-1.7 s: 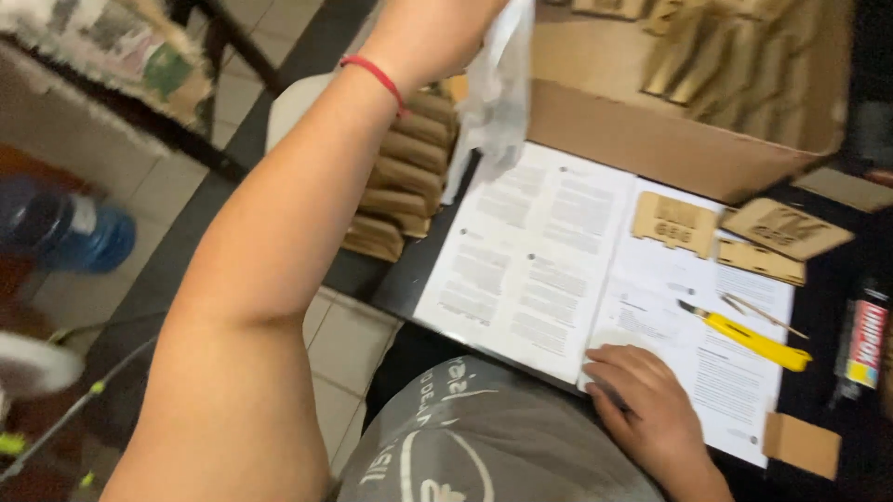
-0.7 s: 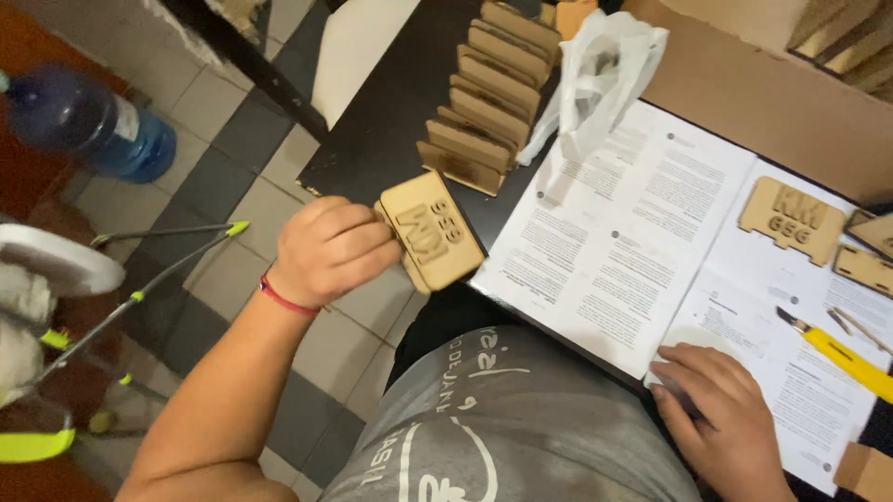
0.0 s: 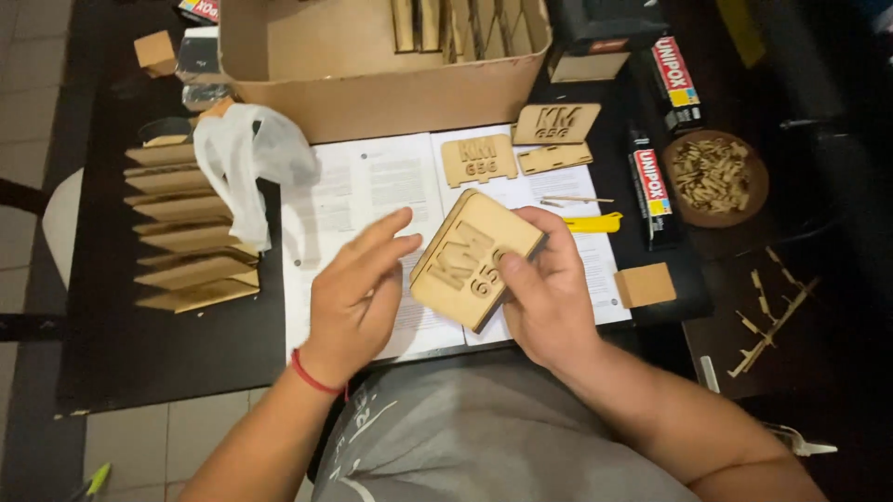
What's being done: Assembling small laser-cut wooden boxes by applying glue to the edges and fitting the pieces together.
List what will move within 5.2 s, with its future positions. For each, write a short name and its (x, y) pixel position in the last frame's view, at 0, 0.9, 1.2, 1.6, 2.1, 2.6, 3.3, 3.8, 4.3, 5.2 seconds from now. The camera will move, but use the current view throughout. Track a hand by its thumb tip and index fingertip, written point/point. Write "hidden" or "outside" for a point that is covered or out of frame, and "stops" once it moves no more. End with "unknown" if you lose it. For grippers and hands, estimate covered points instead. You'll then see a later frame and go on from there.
wooden KM 656 holder: (476, 261) (467, 258) (460, 273) (456, 282) (449, 281) (435, 255) (437, 268) (447, 266) (450, 263) (426, 277)
left hand: (393, 261)/(416, 239) (407, 287)/(416, 224) (397, 303)/(415, 244) (390, 312)/(412, 259) (381, 307)/(405, 258) (411, 288)/(392, 205) (448, 291)/(431, 243) (453, 285)/(431, 243) (453, 279)/(430, 238) (435, 302)/(419, 228)
right hand: (508, 257)/(517, 218) (483, 280)/(487, 257) (468, 297)/(468, 272) (469, 302)/(465, 286) (465, 303)/(457, 307) (477, 259)/(449, 258) (460, 259)/(435, 260) (462, 259)/(451, 283) (462, 259)/(446, 276) (465, 268)/(436, 268)

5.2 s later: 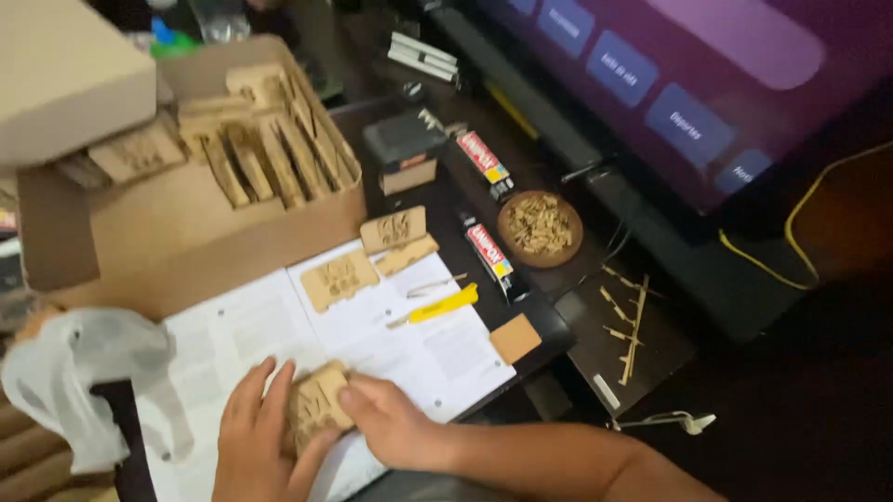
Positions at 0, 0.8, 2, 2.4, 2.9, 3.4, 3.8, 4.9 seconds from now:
left hand: (330, 432)/(291, 365) (285, 398)/(276, 379) (315, 423)/(280, 377) (324, 424)/(285, 377) (323, 424)/(285, 376) (325, 442)/(296, 375) (329, 453)/(290, 376) (287, 448)/(281, 377)
right hand: (343, 390)/(321, 397) (353, 378)/(321, 374) (345, 376)/(313, 371) (346, 376)/(315, 371) (346, 379)/(314, 373) (347, 383)/(320, 381) (345, 382)/(317, 380) (349, 380)/(320, 388)

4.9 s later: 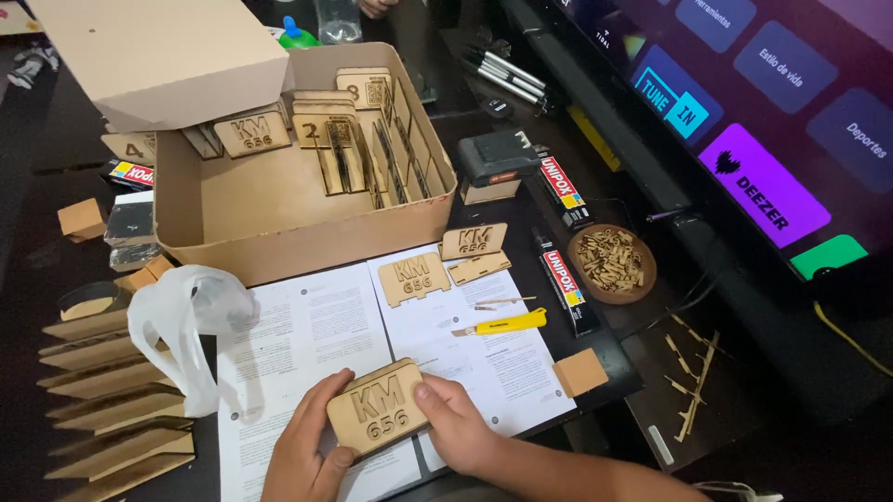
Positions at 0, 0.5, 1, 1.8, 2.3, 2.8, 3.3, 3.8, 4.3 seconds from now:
wooden KM 656 holder: (377, 407) (377, 406) (384, 397) (360, 401) (375, 414) (377, 420) (337, 369) (346, 377) (349, 380)
left hand: (356, 442)/(349, 371) (354, 444)/(348, 371) (365, 435)/(334, 371) (312, 418)/(308, 401) (311, 392)/(329, 419) (339, 404)/(338, 411) (307, 393)/(300, 376) (315, 403)/(319, 389) (298, 409)/(297, 405)
right hand: (416, 387)/(384, 388) (416, 387)/(381, 387) (426, 388)/(409, 383) (402, 377)/(383, 373) (412, 391)/(394, 386) (409, 401)/(390, 400) (499, 335)/(492, 320) (494, 302)/(486, 301) (502, 309)/(486, 306)

